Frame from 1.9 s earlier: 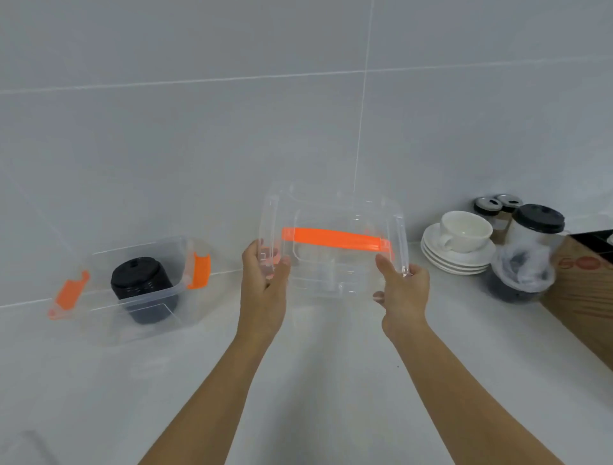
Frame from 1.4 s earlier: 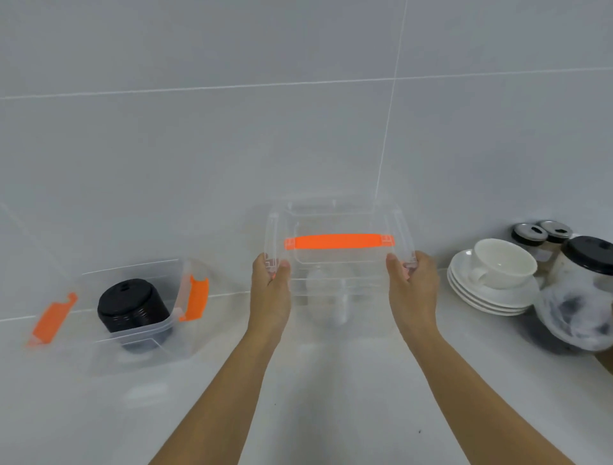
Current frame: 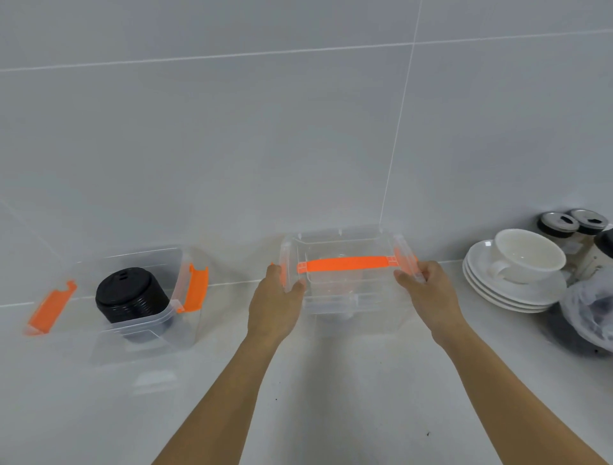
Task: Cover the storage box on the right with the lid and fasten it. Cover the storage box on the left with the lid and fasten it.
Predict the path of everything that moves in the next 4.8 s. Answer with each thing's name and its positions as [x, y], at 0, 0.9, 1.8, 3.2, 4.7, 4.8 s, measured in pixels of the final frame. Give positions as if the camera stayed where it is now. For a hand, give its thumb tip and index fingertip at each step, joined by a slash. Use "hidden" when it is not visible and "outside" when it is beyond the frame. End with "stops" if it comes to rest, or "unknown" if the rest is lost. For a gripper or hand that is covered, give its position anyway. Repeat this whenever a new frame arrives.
left hand: [300, 277]/[289, 274] [290, 272]/[283, 273] [285, 270]/[280, 271] outside outside outside
right hand: [397, 267]/[407, 273] [407, 268]/[409, 273] [410, 266]/[413, 282] outside/[41, 338] outside outside

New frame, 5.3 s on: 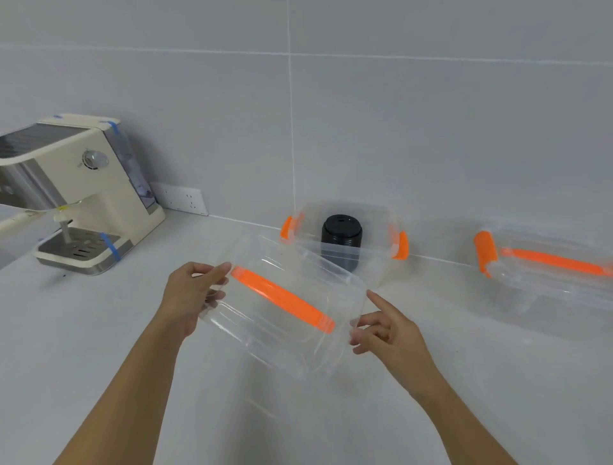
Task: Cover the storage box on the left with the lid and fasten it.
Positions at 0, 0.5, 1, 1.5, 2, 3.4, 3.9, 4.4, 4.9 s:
clear lid with orange handle: [283, 302] [352, 233] [353, 201] [348, 202] [347, 217] stops
left hand: [229, 261]/[221, 269] [284, 214]/[269, 216] [295, 207]/[298, 212] [298, 207]/[306, 208] [306, 208]/[307, 217] [306, 210]/[296, 217] [308, 212]/[299, 216] [303, 210]/[299, 219] [309, 202]/[297, 217]
right hand: [350, 331]/[363, 287] [405, 234]/[424, 217] [406, 203]/[419, 194] [399, 205]/[407, 198] [394, 218]/[404, 215] [393, 220]/[402, 227] [391, 226]/[402, 234] [398, 227]/[402, 238] [392, 224]/[403, 237]

